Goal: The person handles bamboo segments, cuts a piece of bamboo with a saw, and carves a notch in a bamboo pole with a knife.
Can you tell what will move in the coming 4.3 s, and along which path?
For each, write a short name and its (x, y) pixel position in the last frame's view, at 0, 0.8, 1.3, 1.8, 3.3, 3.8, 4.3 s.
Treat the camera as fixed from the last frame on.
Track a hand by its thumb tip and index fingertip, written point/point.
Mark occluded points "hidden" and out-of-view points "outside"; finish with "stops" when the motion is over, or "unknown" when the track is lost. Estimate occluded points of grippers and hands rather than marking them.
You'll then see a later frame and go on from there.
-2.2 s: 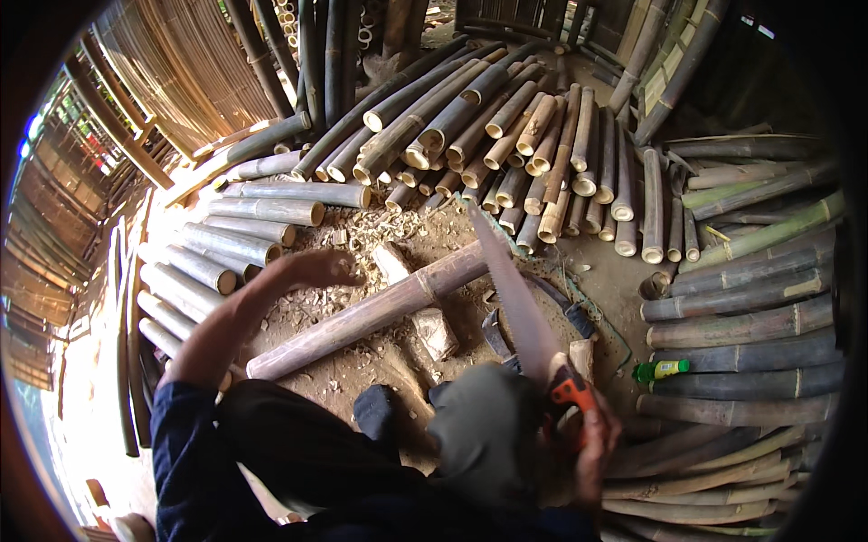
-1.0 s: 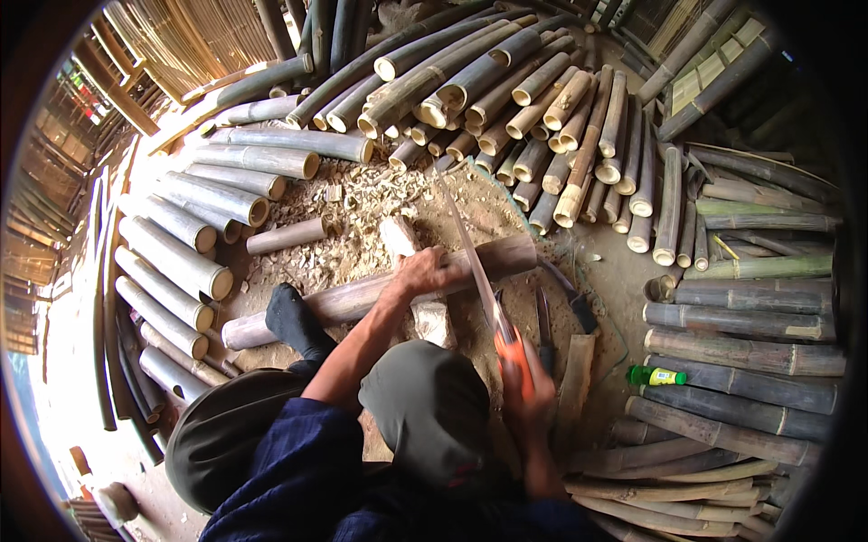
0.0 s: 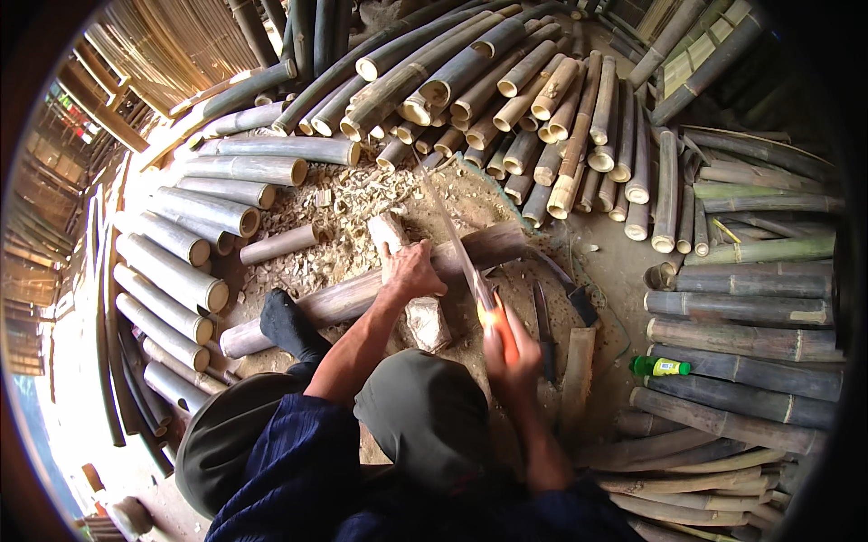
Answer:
hand saw with orange handle: (472, 275) (478, 274) (482, 299) (508, 370) (484, 275) (478, 269) (477, 277)
right hand: (491, 333)/(494, 309) (489, 312)/(499, 290) (494, 348)/(498, 325) (521, 426)/(528, 396) (490, 317)/(497, 296) (489, 307)/(494, 289) (490, 323)/(492, 311)

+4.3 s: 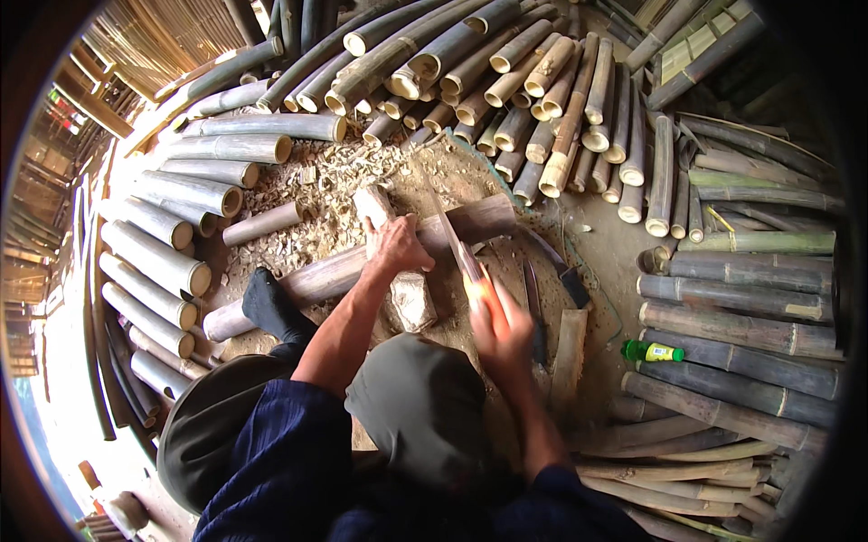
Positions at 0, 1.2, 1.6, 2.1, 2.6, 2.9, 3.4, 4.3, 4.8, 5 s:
hand saw with orange handle: (461, 253) (476, 284) (499, 334) (479, 300) (464, 264) (498, 361) (489, 329) (486, 307) (464, 266) (499, 358)
right hand: (476, 302)/(478, 289) (488, 328)/(490, 314) (516, 379)/(520, 354) (495, 347)/(496, 329) (471, 301)/(477, 283) (509, 397)/(511, 379) (499, 375)/(506, 351) (503, 362)/(505, 341) (474, 311)/(476, 306) (510, 403)/(512, 380)

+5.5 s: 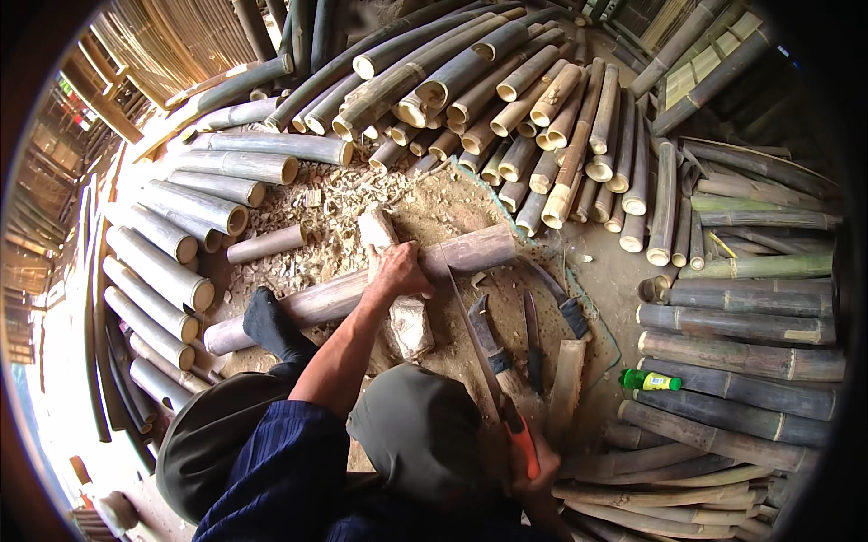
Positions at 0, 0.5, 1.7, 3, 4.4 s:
hand saw with orange handle: (492, 383) (486, 363) (512, 407) (498, 389) (500, 387)
thick brownish-purple bamboo pole: (355, 291) (356, 289) (339, 293) (329, 291) (324, 291)
left hand: (427, 289)/(414, 260) (429, 289)/(415, 258) (485, 271)/(477, 246) (482, 265)/(472, 242) (481, 269)/(470, 236)
right hand: (503, 419)/(508, 399) (498, 393)/(498, 385) (495, 429)/(507, 402) (487, 417)/(498, 391) (494, 445)/(509, 416)

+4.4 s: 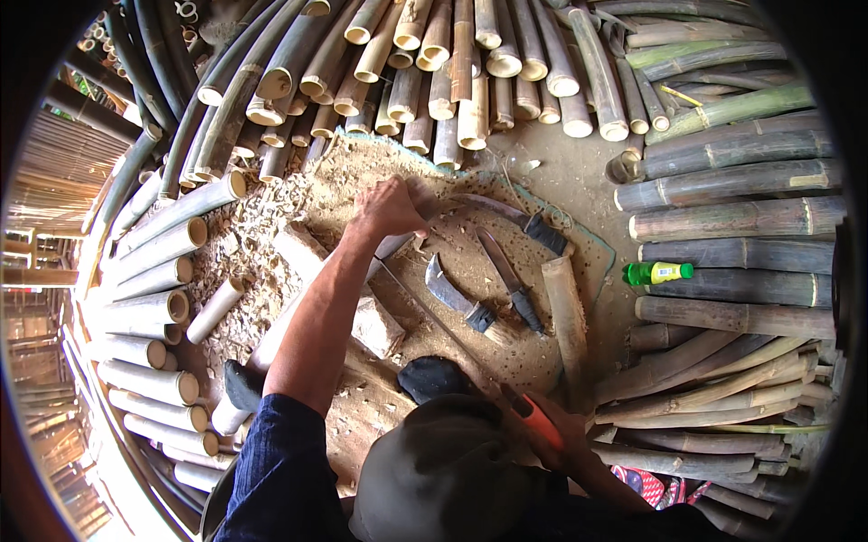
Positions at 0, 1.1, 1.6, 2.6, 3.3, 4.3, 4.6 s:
hand saw with orange handle: (481, 369) (488, 363) (561, 363) (603, 295) (588, 286) stops
thick brownish-purple bamboo pole: (287, 325) (299, 318) (313, 324) stops
short wide bamboo offcut: hidden hidden (427, 168) (281, 290) (269, 277) hidden hidden
left hand: (424, 234)/(399, 203) (431, 237)/(427, 208) (454, 163)/(435, 126) (245, 274)/(279, 265) (230, 258)/(279, 251) (349, 367)/(360, 351) (319, 359)/(339, 350)
right hand: (506, 421)/(513, 383) (515, 427)/(521, 386) (511, 389)/(517, 352) (589, 378)/(606, 358) (492, 367)/(501, 340) (504, 353)/(505, 330) (466, 348)/(466, 328)

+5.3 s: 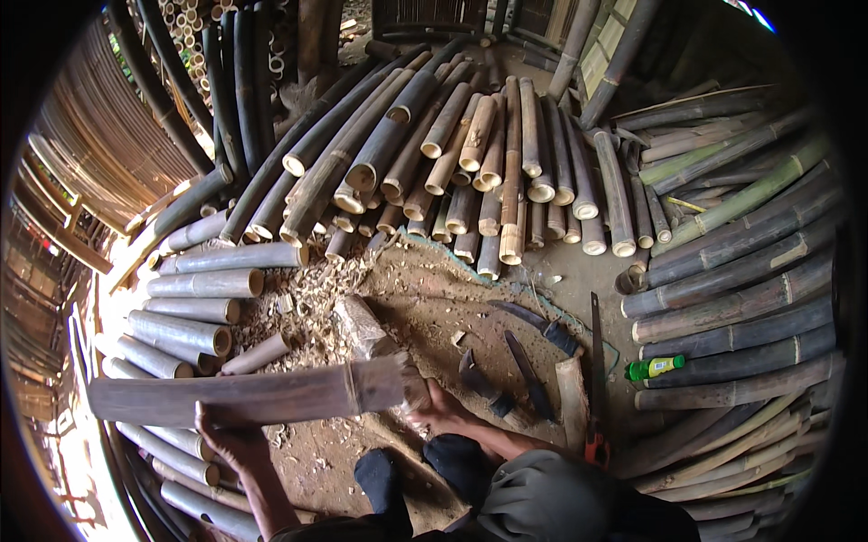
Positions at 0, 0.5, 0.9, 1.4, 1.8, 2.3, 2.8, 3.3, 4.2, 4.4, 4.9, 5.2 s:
thick brownish-purple bamboo pole: (251, 397) (239, 340) (361, 375) (363, 378) (369, 370) (365, 372) (369, 383) stops
pale wooden block: (381, 356) (567, 274) (575, 291) (568, 296) stops
thick grey-brown bamboo segment: (156, 386) (156, 386) (156, 386) (156, 386) (156, 386) (156, 386) (156, 386) (171, 405) (265, 347) (263, 358) (261, 366) (216, 391)
left hand: (198, 407)/(210, 379) (272, 413)/(230, 378) (356, 392)/(344, 372) (357, 411)/(339, 358) (357, 393)/(341, 366) (357, 383)/(334, 350) (193, 414)/(201, 428) (221, 442)/(227, 412) (261, 341)/(259, 337) (283, 347)/(287, 341) (263, 366)/(262, 357) (191, 394)/(197, 380)
right hand: (412, 414)/(417, 386) (551, 328)/(562, 312) (567, 338)/(590, 317) (502, 419)/(516, 398) (509, 441)/(522, 424) (511, 439)/(526, 425) (513, 439)/(526, 426) (517, 438)/(533, 425) (508, 438)/(521, 427) stops

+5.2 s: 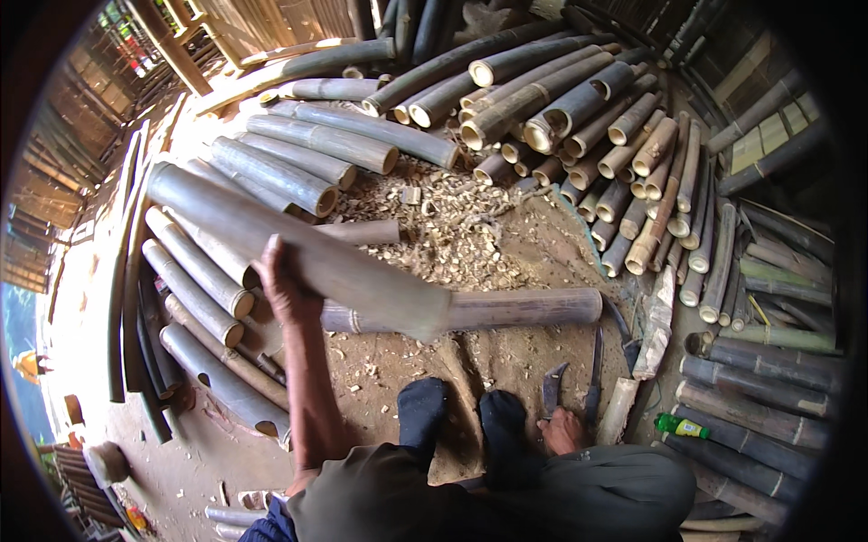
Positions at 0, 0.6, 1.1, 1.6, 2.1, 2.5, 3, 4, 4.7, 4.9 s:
thick grey-brown bamboo segment: (298, 252) (219, 268) (216, 243) stops
dark bamboo tube with two notches: (585, 100) (585, 100) (585, 100) (585, 100) (591, 95) (578, 166) (444, 366) (460, 349) (449, 342) (448, 343)
broad curved knife: (552, 398) (552, 398) (552, 398) (552, 398) (552, 398) (552, 398) (552, 398) (552, 398) (552, 398) (561, 414)
left hand: (269, 243)/(279, 231) (217, 251)/(192, 263) (233, 246)/(205, 240) (459, 316)/(464, 302) (455, 387)/(460, 364) (415, 294)/(416, 267) (268, 343)/(291, 330) (333, 327)/(329, 325) (343, 347)/(309, 333) (347, 347)/(312, 333)
right hand: (538, 424)/(553, 420) (538, 424)/(553, 419) (536, 423)/(552, 418) (573, 277)/(574, 274) (544, 118)/(530, 129) (588, 302)/(568, 274) (558, 374)/(540, 364) (572, 343)/(570, 347) (537, 426)/(558, 409) (557, 414)/(563, 409)

